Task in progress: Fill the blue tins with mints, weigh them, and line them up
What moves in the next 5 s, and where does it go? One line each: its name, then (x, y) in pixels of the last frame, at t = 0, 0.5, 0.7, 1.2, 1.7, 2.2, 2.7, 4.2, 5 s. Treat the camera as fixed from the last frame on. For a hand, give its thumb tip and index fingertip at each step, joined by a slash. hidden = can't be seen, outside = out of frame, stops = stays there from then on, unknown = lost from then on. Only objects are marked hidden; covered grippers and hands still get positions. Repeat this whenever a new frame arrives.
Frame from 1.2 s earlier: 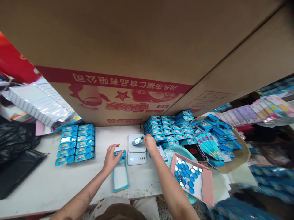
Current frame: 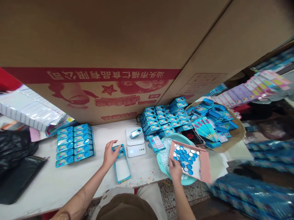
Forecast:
left hand: (120, 145)/(118, 142) (124, 149)/(122, 146) (123, 151)/(120, 147) (119, 152)/(118, 148) (121, 149)/(120, 146) (116, 147)/(114, 144) (118, 145)/(116, 142) (136, 135)/(133, 130) (120, 158)/(117, 150)
right hand: (171, 161)/(169, 159) (163, 154)/(161, 152) (163, 154)/(161, 153) (163, 154)/(160, 153) (166, 147)/(164, 145) (140, 132)/(138, 131) (142, 132)/(140, 130) (182, 201)/(179, 195) (142, 129)/(139, 128)

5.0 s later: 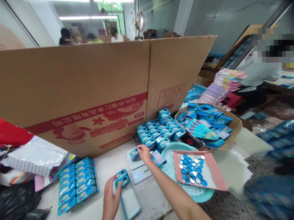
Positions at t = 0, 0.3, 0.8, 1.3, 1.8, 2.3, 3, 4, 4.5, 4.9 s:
blue mint tin: (135, 154) (135, 154) (135, 154) (135, 154) (142, 175) (127, 186) (130, 183) hidden hidden hidden
left hand: (121, 184)/(118, 177) (122, 178)/(119, 173) (125, 170)/(122, 166) (136, 160)/(130, 153) (142, 179)/(141, 171) (127, 190)/(128, 182) (141, 182)/(141, 170) (154, 148)/(155, 142) (167, 114)/(163, 111) (165, 119)/(162, 115)
right hand: (139, 149)/(136, 148) (138, 150)/(136, 150) (167, 179)/(164, 179) (170, 170)/(167, 168) (163, 198)/(157, 196) (143, 214)/(143, 211) (149, 211)/(145, 203) unknown

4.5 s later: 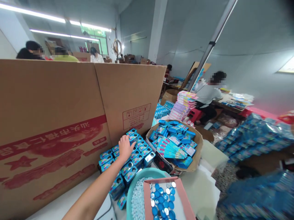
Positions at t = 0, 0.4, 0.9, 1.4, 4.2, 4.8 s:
blue mint tin: (133, 139) (130, 146) (86, 219) (93, 208) (97, 213) (132, 212)
left hand: (134, 141)/(130, 137) (130, 149)/(126, 144) outside/(82, 217) outside/(86, 202) outside/(95, 209) outside/(133, 206)

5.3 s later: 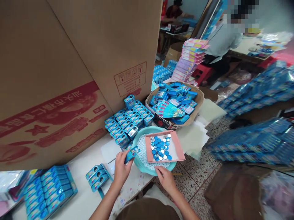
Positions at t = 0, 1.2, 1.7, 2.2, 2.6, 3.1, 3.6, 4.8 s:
blue mint tin: (131, 154) (106, 152) (107, 151) (107, 152) (107, 152) (108, 150) (125, 161) (107, 150)
left hand: (133, 157)/(131, 150) (108, 155)/(105, 152) (109, 156)/(103, 147) (101, 166)/(96, 158) (104, 162)/(99, 154) (108, 155)/(107, 149) (123, 165)/(123, 156) (108, 152)/(105, 149)
right hand: (157, 169)/(153, 168) (158, 172)/(155, 171) (158, 178)/(156, 176) (152, 178)/(150, 175) (153, 177)/(152, 175) (157, 177)/(155, 175) (156, 173)/(152, 172) (160, 176)/(157, 174)

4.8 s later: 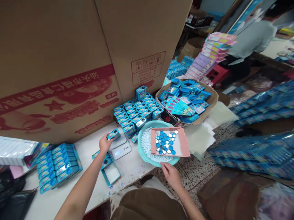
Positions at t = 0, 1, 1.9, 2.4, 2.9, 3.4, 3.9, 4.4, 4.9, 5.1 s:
left hand: (114, 138)/(111, 134) (112, 143)/(107, 136) (106, 144)/(104, 138) unknown

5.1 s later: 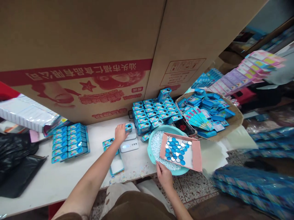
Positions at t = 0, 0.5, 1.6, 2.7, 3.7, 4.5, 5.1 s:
blue mint tin: (127, 128) (126, 129) (146, 146) (132, 144) (128, 129) (132, 135) (112, 163)
left hand: (128, 132)/(126, 124) (124, 133)/(122, 125) (144, 149)/(144, 142) (132, 146)/(125, 142) (123, 134)/(120, 125) (130, 137)/(132, 132) (110, 167)/(113, 160)
right hand: (158, 165)/(155, 162) (157, 160)/(154, 157) (164, 148)/(159, 147) (169, 148)/(164, 148) (165, 161)/(160, 158) (167, 168)/(162, 164) (132, 179)/(127, 174)

